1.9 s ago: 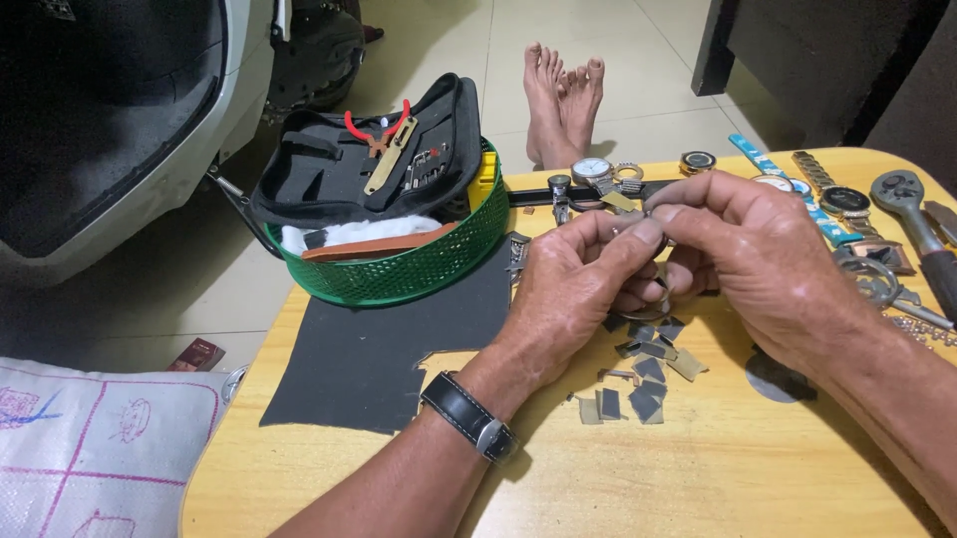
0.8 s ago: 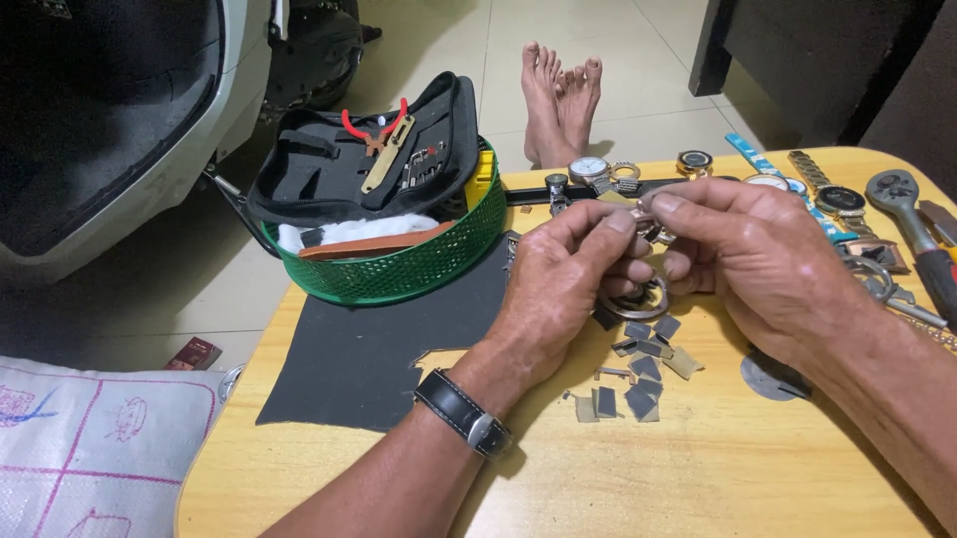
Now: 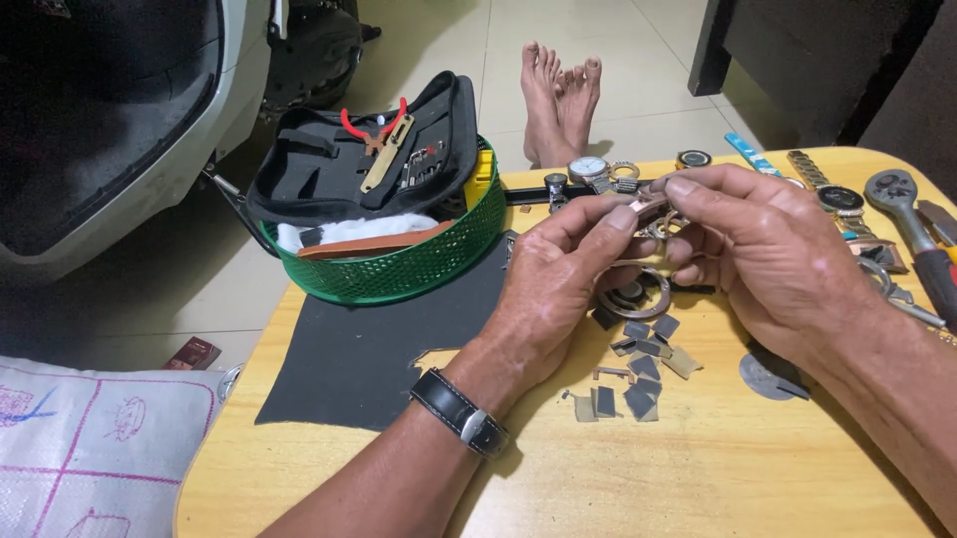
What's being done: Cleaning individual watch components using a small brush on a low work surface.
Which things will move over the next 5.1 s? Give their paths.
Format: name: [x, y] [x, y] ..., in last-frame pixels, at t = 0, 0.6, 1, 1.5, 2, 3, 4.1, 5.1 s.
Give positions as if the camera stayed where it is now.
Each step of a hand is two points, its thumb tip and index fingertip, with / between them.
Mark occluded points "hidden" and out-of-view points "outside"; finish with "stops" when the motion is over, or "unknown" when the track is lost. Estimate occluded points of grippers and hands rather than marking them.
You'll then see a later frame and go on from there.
rose-gold watch case ring: [652, 217] [657, 222] [655, 236] [656, 229] [659, 223] [654, 228] [667, 238] [638, 229]
left hand: [628, 225]/[642, 207] [645, 244]/[662, 227] [645, 248]/[658, 227] [648, 246]/[661, 228] [647, 248]/[665, 231] [657, 258]/[662, 227] [669, 262]/[670, 260] [607, 211]/[629, 220]
right hand: [687, 191]/[664, 185] [682, 202]/[671, 188] [664, 217]/[659, 199] [672, 205]/[672, 184] [684, 200]/[679, 178] [670, 216]/[668, 210] [687, 199]/[681, 193] [698, 194]/[685, 183]

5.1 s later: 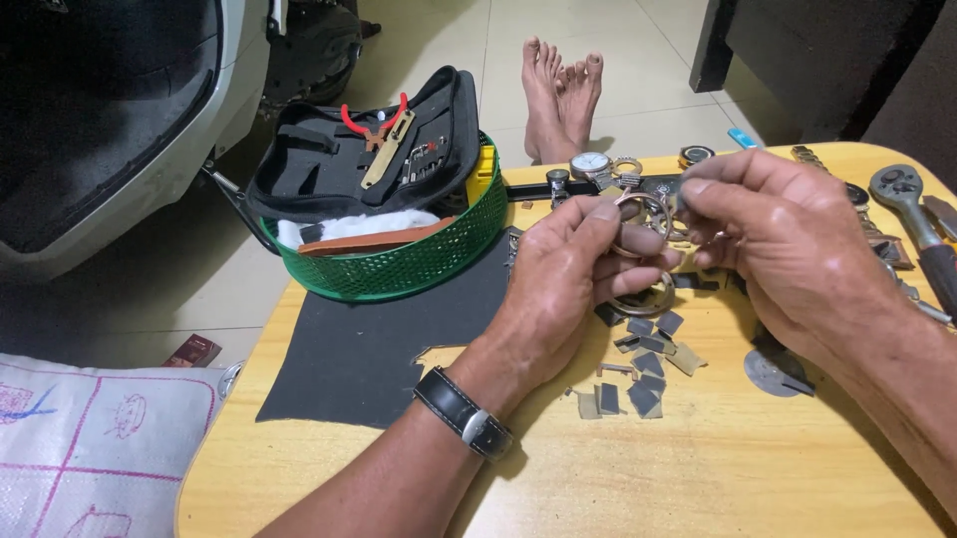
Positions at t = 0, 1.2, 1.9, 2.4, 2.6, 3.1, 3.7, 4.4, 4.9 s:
rose-gold watch case ring: [639, 226] [672, 214] [600, 218] [610, 231] [611, 234] [600, 238] [599, 233] [607, 227] [602, 222]
black and teal toothbrush: hidden hidden hidden [883, 336] [826, 227] [747, 222] [651, 215] [649, 197] [650, 210]
left hand: [608, 207]/[630, 216] [575, 183]/[597, 180] [588, 191]/[603, 168] [535, 158]/[620, 169] [532, 156]/[628, 171] [517, 147]/[619, 172] [559, 161]/[623, 211] [606, 216]/[586, 176] [568, 196]/[593, 180]
right hand: [699, 191]/[686, 179] [714, 187]/[695, 177] [683, 227]/[684, 226] [771, 254]/[805, 262] [809, 147]/[813, 160] [680, 204]/[671, 229] [668, 218]/[671, 251] [669, 204]/[664, 215] [679, 220]/[679, 252]

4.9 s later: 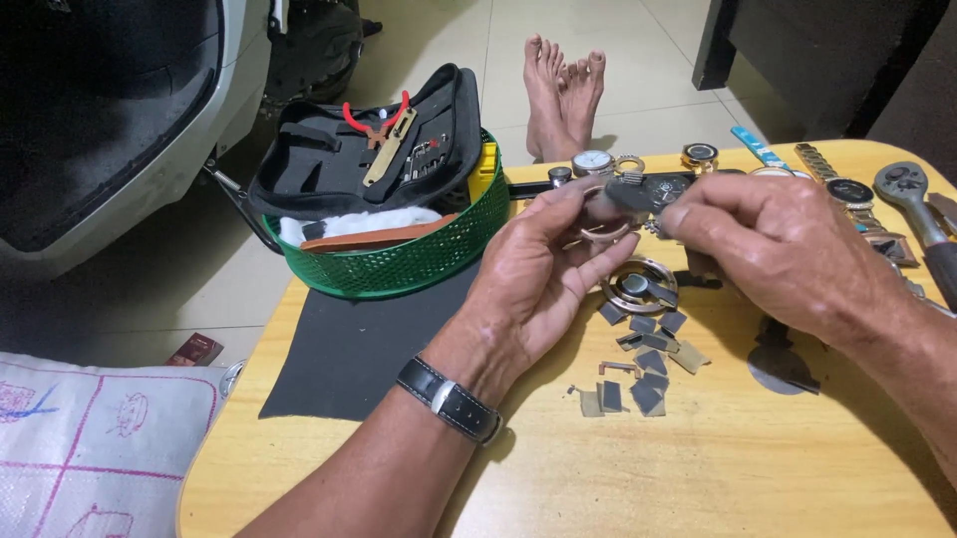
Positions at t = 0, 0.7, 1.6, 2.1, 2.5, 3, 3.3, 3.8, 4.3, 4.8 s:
rose-gold watch case ring: [604, 218] [605, 229] [624, 225] [623, 208] [629, 218] [619, 205] [617, 204] [612, 225] [622, 217] [622, 203]
black and teal toothbrush: [652, 206] [671, 193] [699, 215] [692, 176] [662, 199] [665, 186] [670, 186] [668, 194] [649, 216] [660, 194]
left hand: [569, 192]/[595, 176] [574, 203]/[600, 187] [599, 203]/[607, 171] [612, 217]/[625, 203] [608, 214]/[623, 207] [593, 209]/[611, 198] [581, 209]/[600, 190] [592, 234]/[612, 191] [587, 201]/[628, 206] [585, 198]/[614, 193]
right hand: [681, 216]/[681, 249] [694, 198]/[705, 236] [643, 239]/[662, 264] [707, 172]/[684, 247] [679, 202]/[710, 265] [691, 190]/[710, 246] [696, 188]/[709, 248] [686, 194]/[689, 258] [671, 211]/[673, 259] [679, 203]/[702, 264]

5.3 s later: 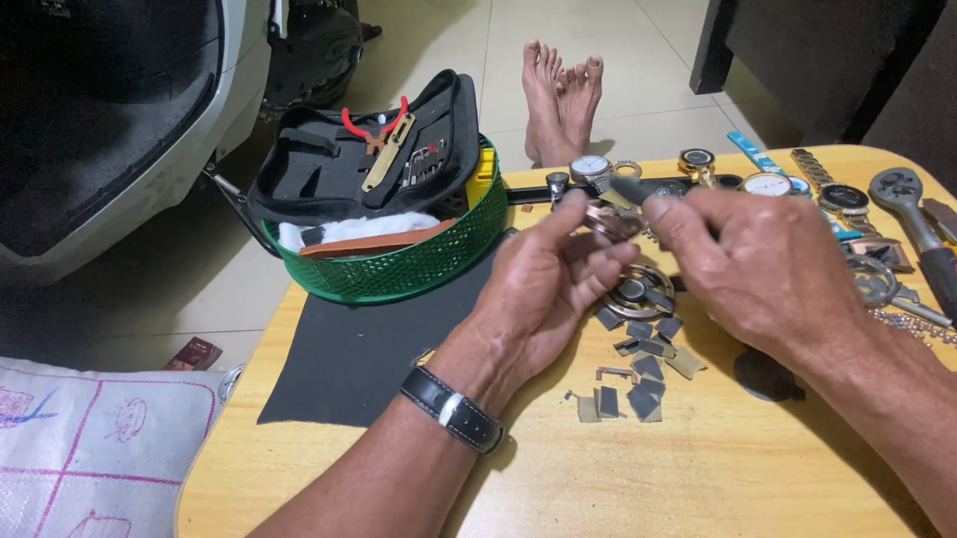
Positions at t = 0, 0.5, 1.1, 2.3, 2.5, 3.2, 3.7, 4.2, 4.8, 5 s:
rose-gold watch case ring: [610, 223] [609, 221] [577, 200] [583, 210] [580, 209] [597, 211] [597, 216] [600, 218] [592, 208] [593, 208]
black and teal toothbrush: [648, 200] [634, 215] [619, 231] [632, 221] [612, 236] [641, 204] [617, 223] [631, 204] [633, 215] [661, 193]
left hand: [570, 198]/[605, 215] [576, 197]/[617, 208] [560, 192]/[589, 177] [546, 197]/[570, 189] [548, 194]/[574, 186] [565, 188]/[596, 190] [566, 186]/[608, 206] [572, 197]/[598, 203] [558, 193]/[586, 199] [558, 189]/[601, 201]
right hand: [666, 210]/[681, 251] [659, 217]/[679, 268] [643, 235]/[669, 294] [655, 223]/[683, 289] [632, 241]/[650, 305] [662, 215]/[688, 271] [641, 234]/[650, 272] [655, 212]/[672, 264] [661, 219]/[682, 263] [685, 203]/[694, 246]

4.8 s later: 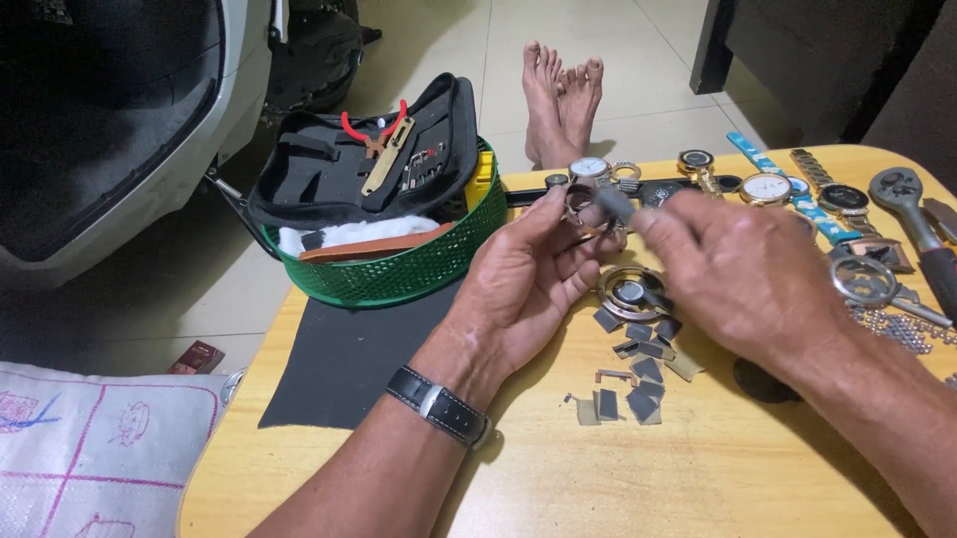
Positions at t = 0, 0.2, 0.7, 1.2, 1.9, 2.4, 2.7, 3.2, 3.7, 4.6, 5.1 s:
rose-gold watch case ring: [588, 208] [588, 208] [609, 214] [616, 230] [602, 218] [619, 226] [622, 226] [611, 214] [594, 212] [607, 219] [611, 222]
black and teal toothbrush: [630, 214] [657, 192] [644, 200] [637, 207] [625, 212] [640, 194] [635, 193] [669, 180] [661, 192] [656, 189] [647, 196]
left hand: [553, 193]/[582, 199] [553, 188]/[597, 200] [576, 194]/[594, 214] [578, 212]/[616, 210] [576, 201]/[600, 209] [585, 212]/[613, 197] [588, 211]/[613, 201] [578, 212]/[607, 185] [562, 205]/[590, 192] [585, 213]/[605, 205] [605, 227]/[614, 224]
right hand: [657, 218]/[678, 262] [680, 202]/[690, 245] [669, 212]/[679, 247] [657, 217]/[674, 260] [648, 222]/[666, 268] [660, 202]/[673, 247] [659, 203]/[667, 244] [694, 182]/[705, 243] [685, 198]/[701, 250] [682, 197]/[692, 252] [669, 205]/[681, 256]

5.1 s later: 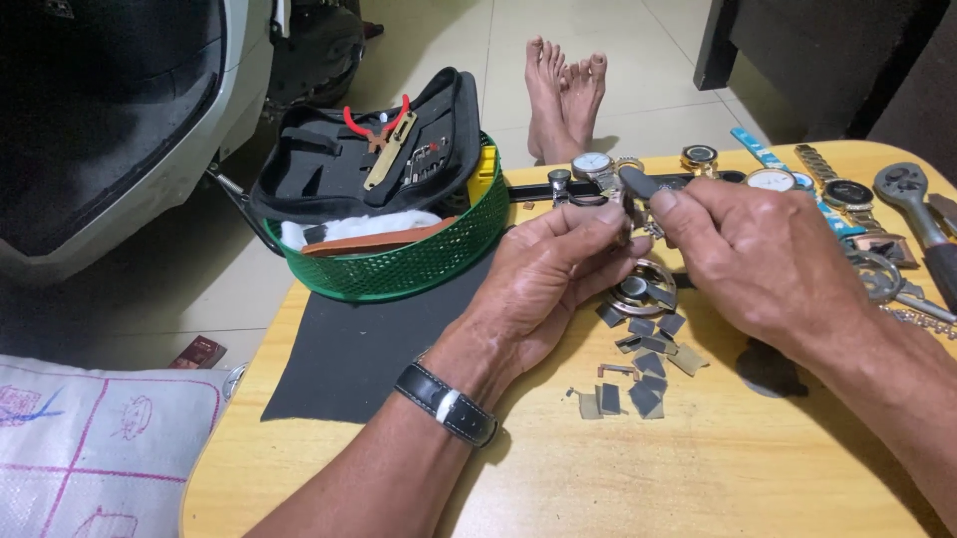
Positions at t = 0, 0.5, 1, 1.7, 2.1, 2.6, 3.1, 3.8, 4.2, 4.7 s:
rose-gold watch case ring: [616, 217] [622, 210] [631, 226] [654, 220] [653, 222] [658, 222] [655, 225] [602, 213] [601, 212] [594, 214]
black and teal toothbrush: [652, 191] [648, 197] [734, 234] [740, 248] [740, 247] [743, 249] [737, 253] [709, 271] [671, 202] [719, 244]
left hand: [610, 222]/[619, 218] [621, 229]/[617, 198] [660, 257]/[606, 182] [521, 166]/[607, 184] [578, 191]/[592, 169] [628, 227]/[596, 170] [583, 200]/[599, 187] [573, 201]/[588, 193] [569, 199]/[583, 196] [568, 202]/[562, 182]
right hand: [674, 200]/[686, 251] [668, 206]/[693, 273] [670, 210]/[673, 245] [684, 216]/[680, 260] [684, 213]/[679, 255] [682, 215]/[687, 255] [675, 220]/[678, 255] [667, 217]/[665, 317] [680, 194]/[677, 260] [664, 229]/[663, 226]

